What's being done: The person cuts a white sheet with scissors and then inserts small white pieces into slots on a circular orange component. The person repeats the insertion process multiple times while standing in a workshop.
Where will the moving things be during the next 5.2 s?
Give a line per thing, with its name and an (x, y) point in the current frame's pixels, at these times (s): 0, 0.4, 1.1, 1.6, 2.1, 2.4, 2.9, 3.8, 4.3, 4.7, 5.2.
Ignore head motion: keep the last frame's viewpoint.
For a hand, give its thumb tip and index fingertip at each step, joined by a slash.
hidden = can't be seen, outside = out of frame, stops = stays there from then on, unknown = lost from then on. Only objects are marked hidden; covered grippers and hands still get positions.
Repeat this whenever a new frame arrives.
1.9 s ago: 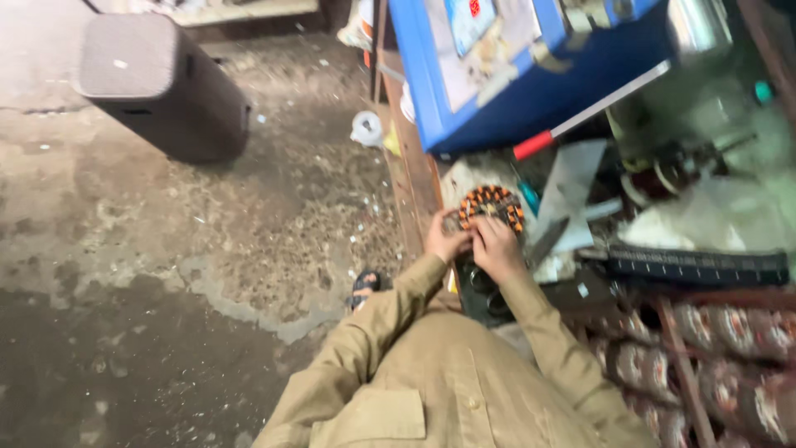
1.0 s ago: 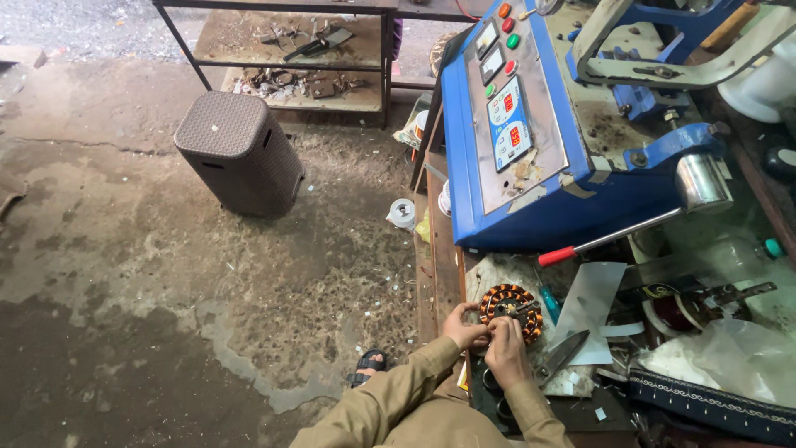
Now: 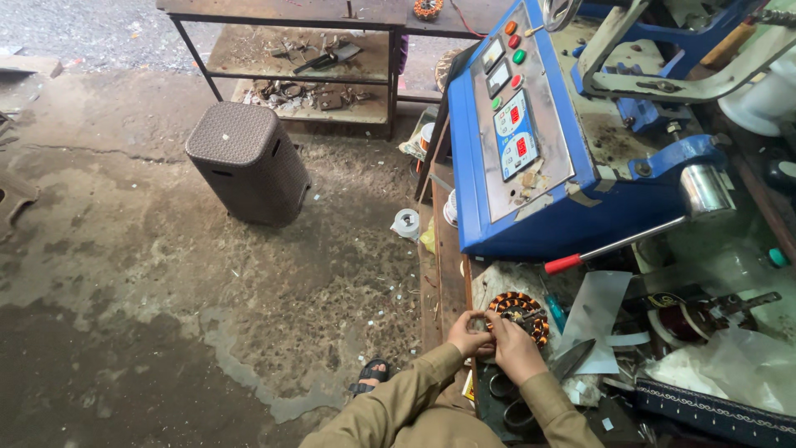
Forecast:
right hand: (496, 338)/(487, 313) (496, 340)/(490, 323) (497, 336)/(492, 305) (500, 344)/(492, 315) (497, 338)/(491, 310) (496, 339)/(494, 315) (498, 337)/(499, 320) (499, 338)/(503, 326) (501, 332)/(509, 323) (505, 329)/(513, 324) (495, 345)/(506, 326)

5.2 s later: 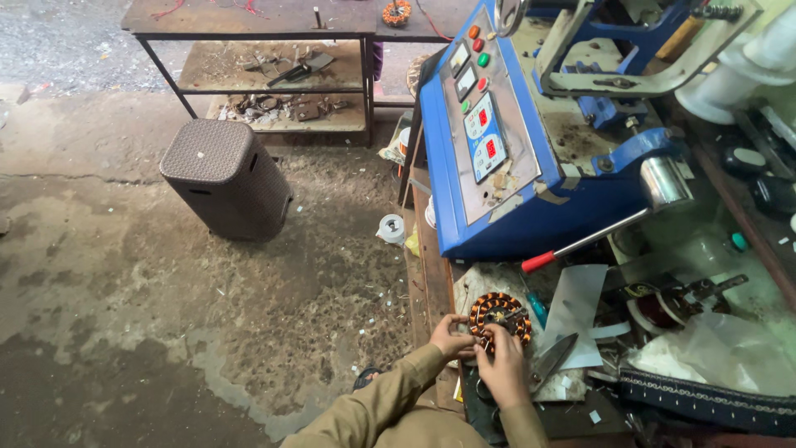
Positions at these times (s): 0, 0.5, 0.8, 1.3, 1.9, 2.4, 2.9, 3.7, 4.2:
left hand: (477, 338)/(467, 316) (475, 338)/(467, 318) (477, 340)/(466, 320) (478, 340)/(465, 320) (472, 332)/(464, 312) (505, 321)/(491, 306) (499, 337)/(487, 320) (449, 366)/(443, 353) (447, 342)/(447, 330)
right hand: (478, 347)/(488, 328) (482, 343)/(479, 322) (477, 343)/(482, 327) (476, 345)/(485, 331) (494, 333)/(503, 332) (500, 407)/(507, 407) (501, 396)/(507, 398) (556, 407)/(567, 409) (565, 401)/(576, 407)

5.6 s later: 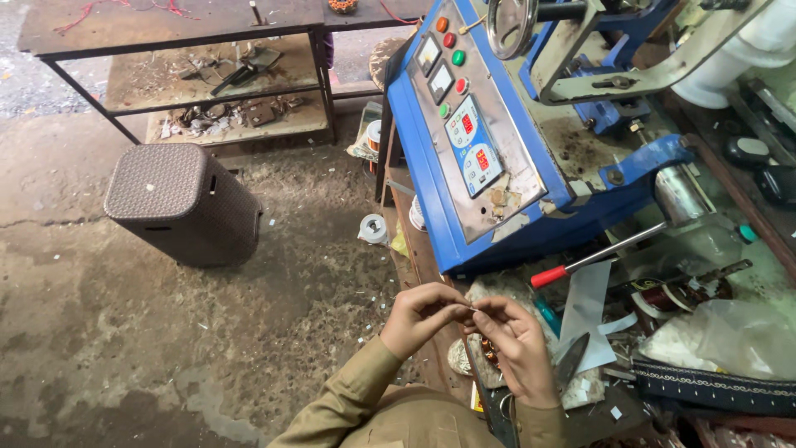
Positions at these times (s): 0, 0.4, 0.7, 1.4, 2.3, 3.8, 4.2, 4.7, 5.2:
small white insulation piece: (473, 309) (459, 303) (455, 303) (457, 305) (454, 300) (458, 301) (447, 297) (452, 303) (527, 388)
left hand: (460, 311)/(463, 304) (450, 309)/(450, 299) (448, 311)/(449, 305) (448, 308)/(448, 298) (448, 307)/(446, 302) (449, 303)/(451, 297) (439, 303)/(432, 303) (439, 312)/(436, 308) (490, 365)/(488, 355)
right hand: (482, 317)/(476, 307) (464, 308)/(461, 302) (461, 307)/(460, 305) (464, 309)/(461, 302) (460, 303)/(469, 297) (460, 301)/(467, 299) (451, 299)/(462, 295) (455, 312)/(472, 301) (532, 397)/(550, 408)

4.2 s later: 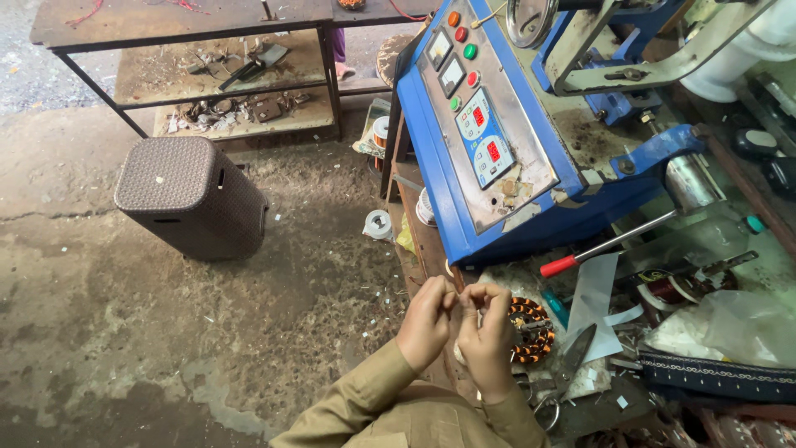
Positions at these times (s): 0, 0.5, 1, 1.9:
small white insulation piece: (459, 296) (464, 302) (538, 387) (547, 394)
left hand: (451, 302)/(444, 302) (451, 311)/(448, 307) (499, 363)/(497, 353) (497, 388)/(496, 392)
right hand: (464, 298)/(474, 294) (467, 311)/(484, 301) (542, 395)/(561, 407) (547, 400)/(562, 408)

